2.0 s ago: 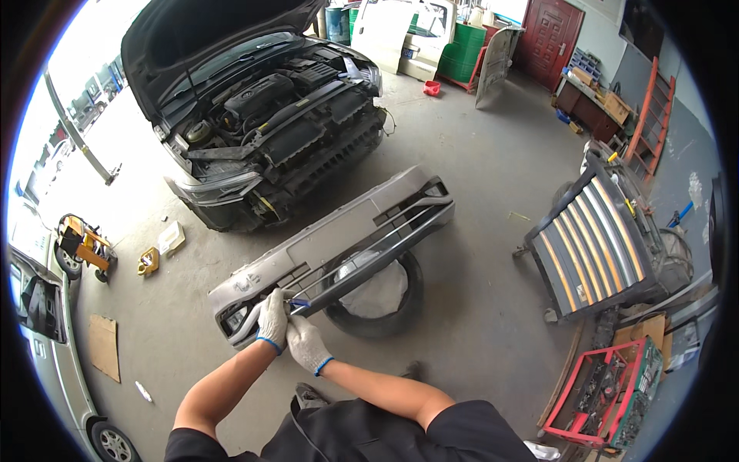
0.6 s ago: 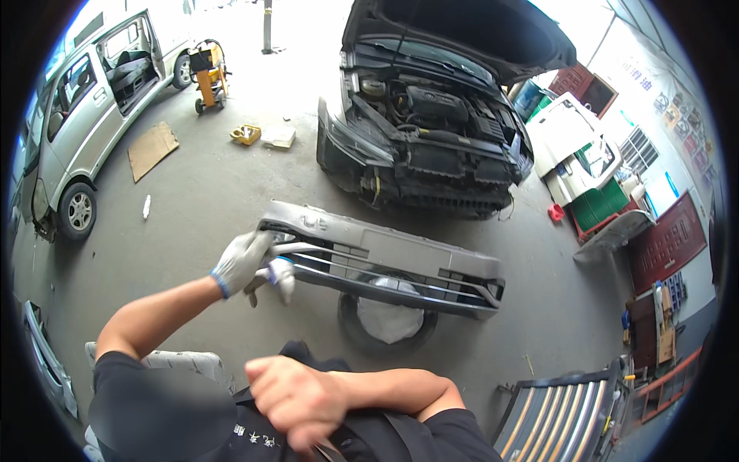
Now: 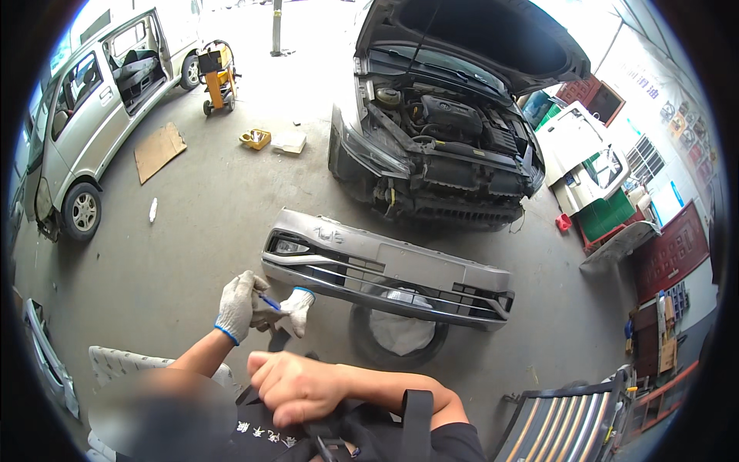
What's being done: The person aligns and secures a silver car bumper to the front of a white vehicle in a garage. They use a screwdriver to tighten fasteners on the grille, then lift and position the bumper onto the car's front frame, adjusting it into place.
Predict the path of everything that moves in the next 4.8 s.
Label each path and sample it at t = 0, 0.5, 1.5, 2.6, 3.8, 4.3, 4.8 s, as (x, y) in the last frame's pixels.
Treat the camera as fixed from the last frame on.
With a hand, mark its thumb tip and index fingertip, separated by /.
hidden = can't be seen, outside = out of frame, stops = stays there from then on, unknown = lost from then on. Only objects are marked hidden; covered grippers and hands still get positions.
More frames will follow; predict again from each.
blue-handled screwdriver: (268, 301) (359, 307) (515, 357) hidden hidden hidden hidden
left hand: (250, 273)/(263, 288) (334, 271)/(348, 290) (516, 335)/(516, 349) (583, 306)/(582, 309) (604, 252)/(601, 252) (593, 237)/(591, 241) (593, 247)/(590, 248)
right hand: (281, 426)/(298, 403) (387, 347)/(388, 334) (504, 414)/(500, 404) (598, 313)/(600, 304) (593, 255)/(591, 252) (584, 251)/(582, 253) (602, 241)/(601, 244)

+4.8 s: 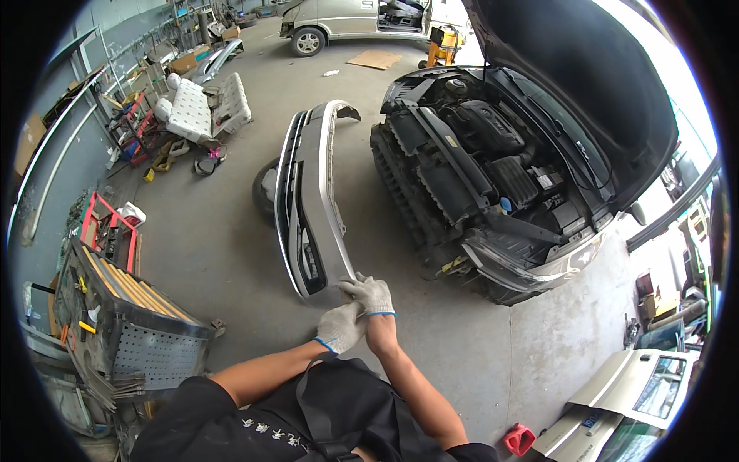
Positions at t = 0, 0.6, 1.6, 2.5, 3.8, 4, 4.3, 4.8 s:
left hand: (367, 320)/(363, 311) (378, 315)/(374, 309) (375, 332)/(370, 330) (344, 261)/(349, 272) (302, 396)/(298, 397) (297, 393)/(294, 397) (270, 376)/(267, 379) (197, 302)/(200, 304)
right hand: (360, 300)/(347, 288) (371, 307)/(369, 295) (380, 283)/(390, 271) (336, 292)/(335, 287) (450, 348)/(452, 351) (431, 280)/(435, 282) (356, 247)/(362, 252) (319, 266)/(324, 274)

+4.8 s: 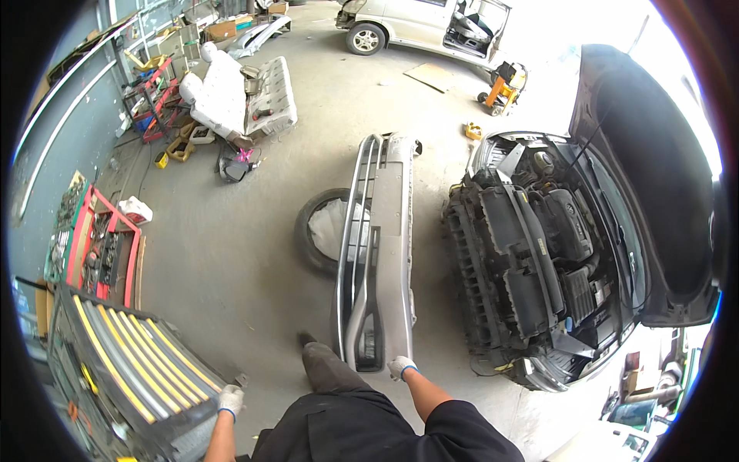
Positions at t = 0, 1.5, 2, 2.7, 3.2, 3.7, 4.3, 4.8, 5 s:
blue-handled screwdriver: hidden (320, 196) (366, 104) (352, 119) (401, 108) (383, 113) (377, 102) (364, 100) (360, 103)
left hand: (239, 391)/(240, 390) (247, 111)/(248, 113) (266, 108)/(265, 111) (340, 63)/(339, 66) (369, 68)/(368, 70) (421, 82)/(420, 84) (429, 90)/(427, 92) stops
right hand: (387, 365)/(390, 372) (317, 190)/(313, 201) (362, 105)/(362, 109) (347, 115)/(343, 120) (394, 102)/(391, 108) (386, 109)/(381, 112) (379, 99)/(376, 101) (366, 97)/(363, 98) (363, 101)/(362, 101)

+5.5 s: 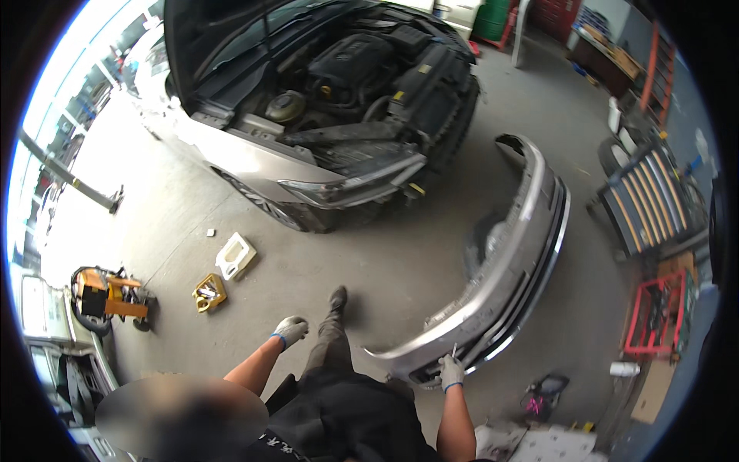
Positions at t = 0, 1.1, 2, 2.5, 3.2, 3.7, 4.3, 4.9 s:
blue-handled screwdriver: (453, 355) (425, 197) hidden hidden hidden hidden hidden hidden
left hand: (307, 324)/(309, 324) (325, 175)/(321, 178) (287, 158)/(278, 168) (272, 161)/(266, 153) (265, 156)/(262, 156) (278, 159)/(268, 156) (283, 165)/(274, 160) (289, 168)/(288, 162)
right hand: (447, 356)/(443, 360) (415, 198)/(413, 191) (378, 193)/(376, 184) (374, 191)/(375, 181) (369, 194)/(372, 178) (378, 193)/(371, 179) (376, 197)/(367, 186) (374, 192)/(364, 185)

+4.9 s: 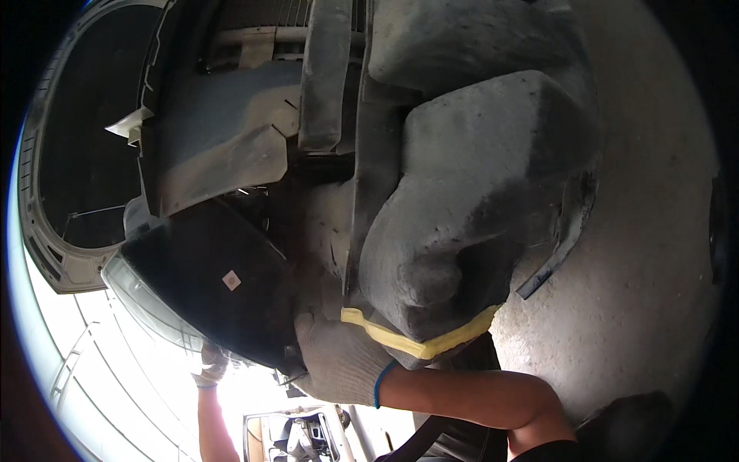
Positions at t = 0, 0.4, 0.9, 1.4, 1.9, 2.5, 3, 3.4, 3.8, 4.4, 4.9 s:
blue-handled screwdriver: hidden hidden hidden hidden (286, 431) (270, 365) outside (386, 21) (395, 23) (381, 47) (355, 39)
left hand: (210, 344)/(216, 329) (198, 340)/(202, 341) (202, 330)/(215, 345) (202, 328)/(217, 341) (206, 322)/(217, 336) (212, 324)/(225, 337) (219, 326)/(232, 338) (228, 324)/(229, 319) (217, 316)/(230, 328) (224, 312)/(238, 320) (226, 306)/(240, 314)
right hand: (285, 363)/(298, 327) (297, 359)/(318, 327) (327, 363)/(332, 328) (284, 399)/(306, 392) (261, 390)/(294, 408) (271, 351)/(288, 350) outside (387, 15)/(388, 22) (391, 16)/(395, 18) (391, 36)/(397, 36) (380, 31)/(382, 36)

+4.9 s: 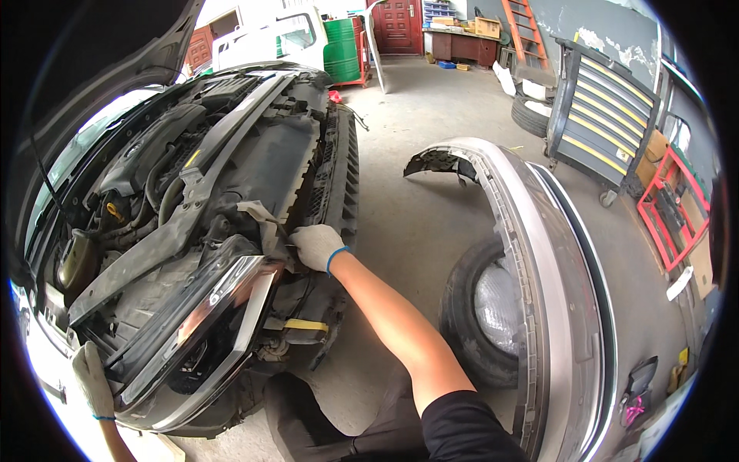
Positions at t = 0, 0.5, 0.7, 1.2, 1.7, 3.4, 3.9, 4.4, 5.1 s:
blue-handled screwdriver: (289, 238) (391, 314) (388, 326) (385, 339) (382, 343) (369, 345) (339, 261) (309, 255) (369, 248)
left hand: (88, 343)/(94, 360) (88, 344)/(91, 366) (87, 345)/(90, 368) (90, 352)/(95, 373) (86, 366)/(91, 374) unknown
right hand: (302, 243)/(295, 242) (381, 312)/(384, 316) (380, 332)/(379, 338) (383, 342)/(385, 346) (379, 346)/(384, 349) (364, 345)/(365, 347) (335, 266)/(343, 271) (311, 264)/(323, 269) (369, 258)/(363, 254)

